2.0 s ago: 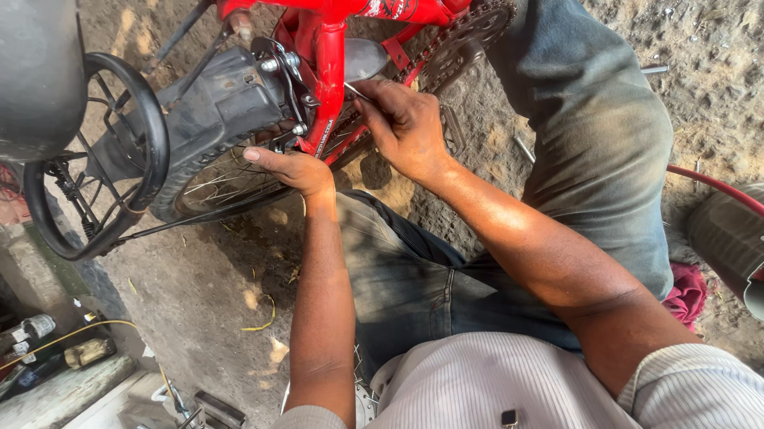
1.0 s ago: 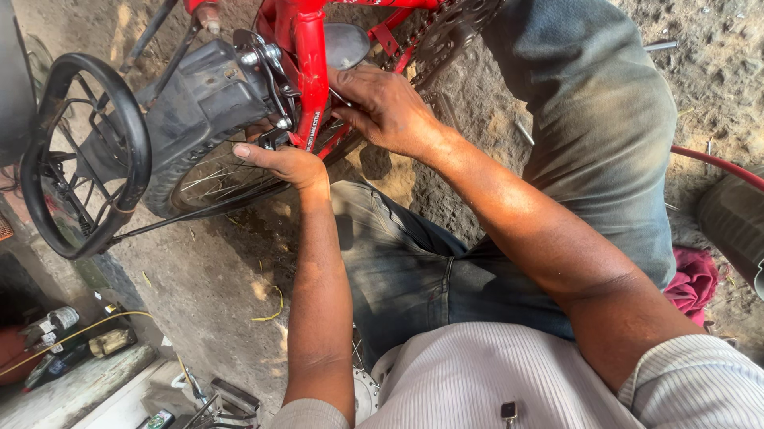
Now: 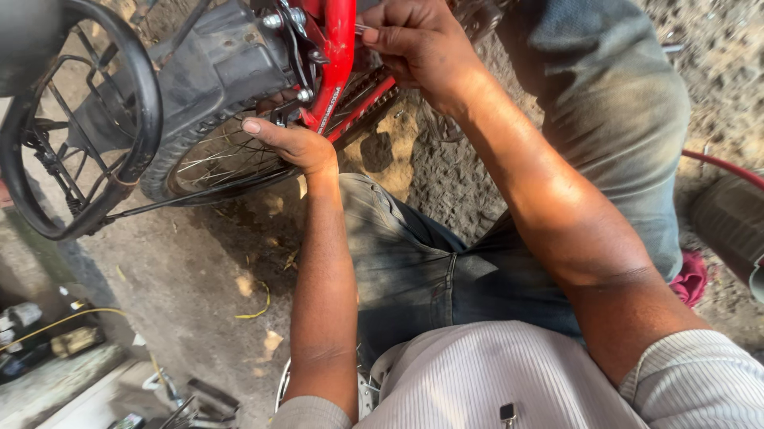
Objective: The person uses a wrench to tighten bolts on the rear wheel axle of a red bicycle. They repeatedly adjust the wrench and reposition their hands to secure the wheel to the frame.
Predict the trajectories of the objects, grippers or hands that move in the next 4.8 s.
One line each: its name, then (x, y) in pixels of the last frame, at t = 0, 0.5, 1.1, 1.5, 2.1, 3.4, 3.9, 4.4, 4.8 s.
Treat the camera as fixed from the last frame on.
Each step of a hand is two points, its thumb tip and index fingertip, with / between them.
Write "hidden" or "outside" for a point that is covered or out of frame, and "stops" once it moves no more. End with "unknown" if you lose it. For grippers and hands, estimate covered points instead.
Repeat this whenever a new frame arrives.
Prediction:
small silver wrench: (361, 29) (360, 42) (363, 55) (359, 49) (367, 30) (360, 76) (364, 69) (359, 55) (359, 38)
left hand: (248, 128)/(258, 95) (247, 129)/(260, 95) (257, 118)/(263, 109) (254, 125)/(269, 101) (244, 129)/(246, 100) (246, 131)/(278, 97) (243, 131)/(277, 95) (239, 132)/(265, 101) (243, 135)/(251, 100)
right hand: (370, 32)/(364, 42) (364, 50)/(369, 46) (365, 70)/(347, 50) (368, 55)/(351, 41) (383, 26)/(373, 32) (371, 92)/(351, 65) (369, 75)/(353, 54) (364, 66)/(352, 51) (378, 34)/(365, 30)

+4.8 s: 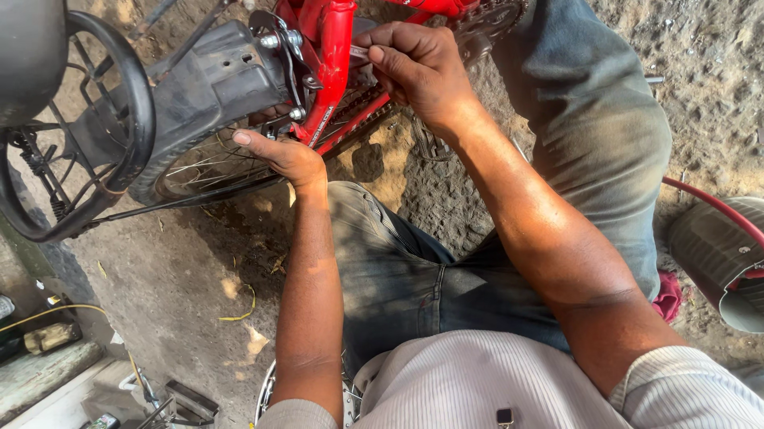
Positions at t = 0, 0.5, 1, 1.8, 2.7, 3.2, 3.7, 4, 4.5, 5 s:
small silver wrench: (359, 52) (400, 62) (359, 83) (355, 68) (359, 83) (370, 57) (360, 91) (362, 90) (355, 80) (361, 66)
left hand: (238, 139)/(247, 105) (238, 140)/(236, 117) (238, 140)/(247, 100) (230, 143)/(238, 112) (224, 142)/(231, 104) (222, 143)/(251, 107) (231, 137)/(234, 123) (235, 136)/(228, 122) (228, 137)/(247, 108) (235, 132)/(228, 127)
right hand: (377, 50)/(365, 46) (377, 59)/(385, 66) (356, 96)/(360, 85) (359, 78)/(372, 76) (371, 65)/(375, 83) (400, 63)/(386, 54) (357, 99)/(368, 97) (359, 99)/(367, 97) (358, 86)/(367, 84) (368, 75)/(375, 77)

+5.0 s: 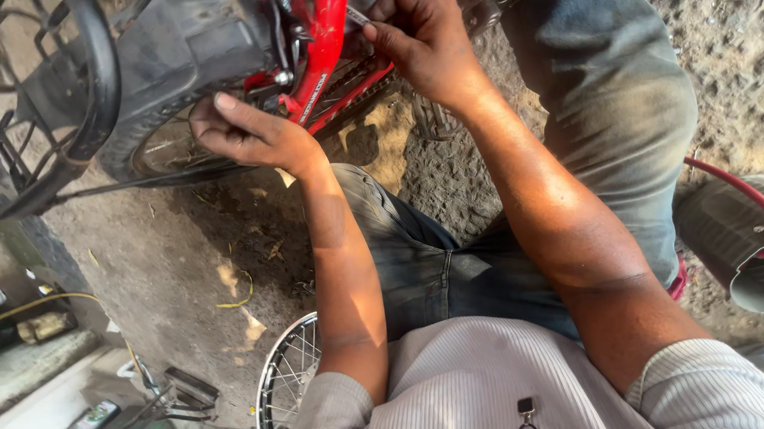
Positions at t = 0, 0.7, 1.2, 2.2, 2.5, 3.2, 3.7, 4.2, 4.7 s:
small silver wrench: (357, 18) (365, 17) (361, 36) (324, 44) (323, 24) (324, 53) (333, 14) outside (328, 14)
left hand: (220, 99)/(212, 95) (240, 105)/(198, 73) (180, 86)/(172, 45) (186, 88)/(177, 48) (188, 92)/(179, 47) (191, 95)/(188, 55) (195, 101)/(192, 59) (190, 90)/(179, 69) (190, 100)/(181, 64)
right hand: (365, 28)/(373, 30) (372, 27)/(377, 36) (374, 46)/(378, 57) (327, 59)/(313, 13) (333, 37)/(327, 23) (327, 71)/(309, 25) (347, 15)/(336, 15) outside (342, 20)/(328, 2)

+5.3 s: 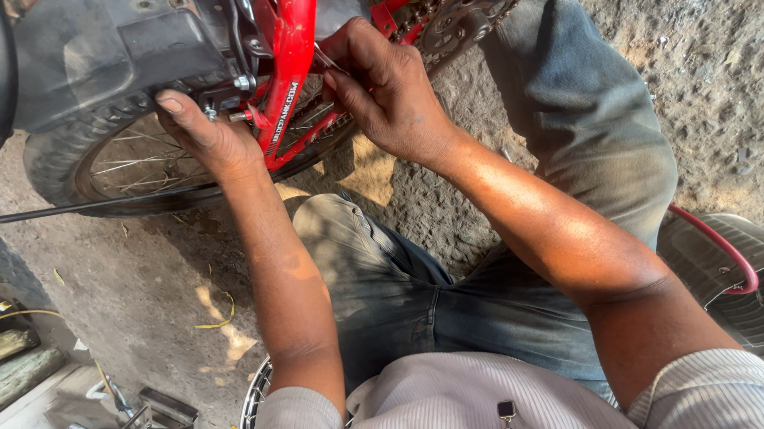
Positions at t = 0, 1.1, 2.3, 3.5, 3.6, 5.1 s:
small silver wrench: (325, 58) (324, 50) (351, 60) (330, 48) (330, 58) (327, 24)
left hand: (171, 108)/(159, 77) (162, 122)/(161, 81) (231, 114)/(229, 115) (192, 139)/(199, 70) (187, 137)/(200, 71) (154, 125)/(158, 76)
right hand: (328, 73)/(326, 65) (330, 65)/(331, 64) (348, 64)/(332, 18) (327, 58)/(322, 50) (330, 66)/(315, 43) (350, 23)/(337, 41)

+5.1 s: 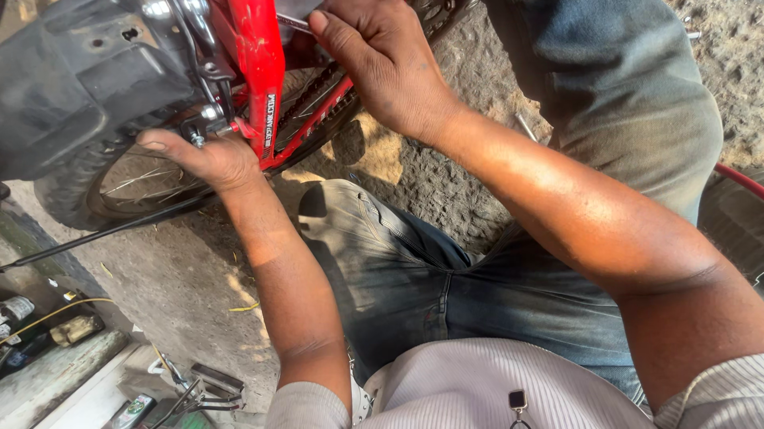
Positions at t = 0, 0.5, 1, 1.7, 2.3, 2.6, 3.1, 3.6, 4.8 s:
small silver wrench: (294, 21) (301, 53) (299, 67) (291, 21) (300, 41) (303, 73) (298, 68) (299, 36) (309, 76)
left hand: (145, 145)/(146, 87) (150, 147)/(145, 84) (152, 145)/(148, 88) (154, 143)/(172, 82) (161, 155)/(156, 87) (165, 156)/(165, 87) (158, 153)/(156, 86) (158, 156)/(157, 83) (155, 148)/(156, 85)
right hand: (319, 18)/(310, 38) (308, 73)/(301, 49) (298, 84)/(281, 26) (309, 22)/(306, 26) (312, 64)/(306, 54) (312, 91)/(298, 67) (303, 82)/(287, 61) (310, 50)/(302, 48) (308, 102)/(282, 43)

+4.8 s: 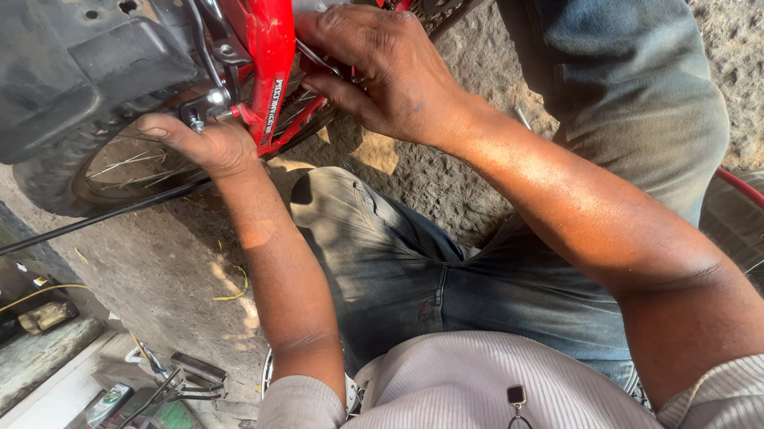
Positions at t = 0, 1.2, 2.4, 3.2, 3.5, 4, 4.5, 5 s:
small silver wrench: (314, 56) (305, 19) (302, 12) (304, 25) (311, 49) (303, 39) hidden hidden
left hand: (144, 131)/(143, 63) (143, 130)/(147, 63) (150, 138)/(156, 68) (143, 147)/(158, 66) (142, 148)/(152, 59) (141, 140)/(143, 62) (151, 138)/(191, 74) (149, 136)/(148, 62)
right hand: (312, 84)/(287, 18) (321, 40)/(321, 25) (308, 25)/(297, 39) (300, 49)/(295, 5) (322, 74)/(286, 2) (310, 60)/(283, 13) (324, 14)/(355, 57) outside/(345, 21)

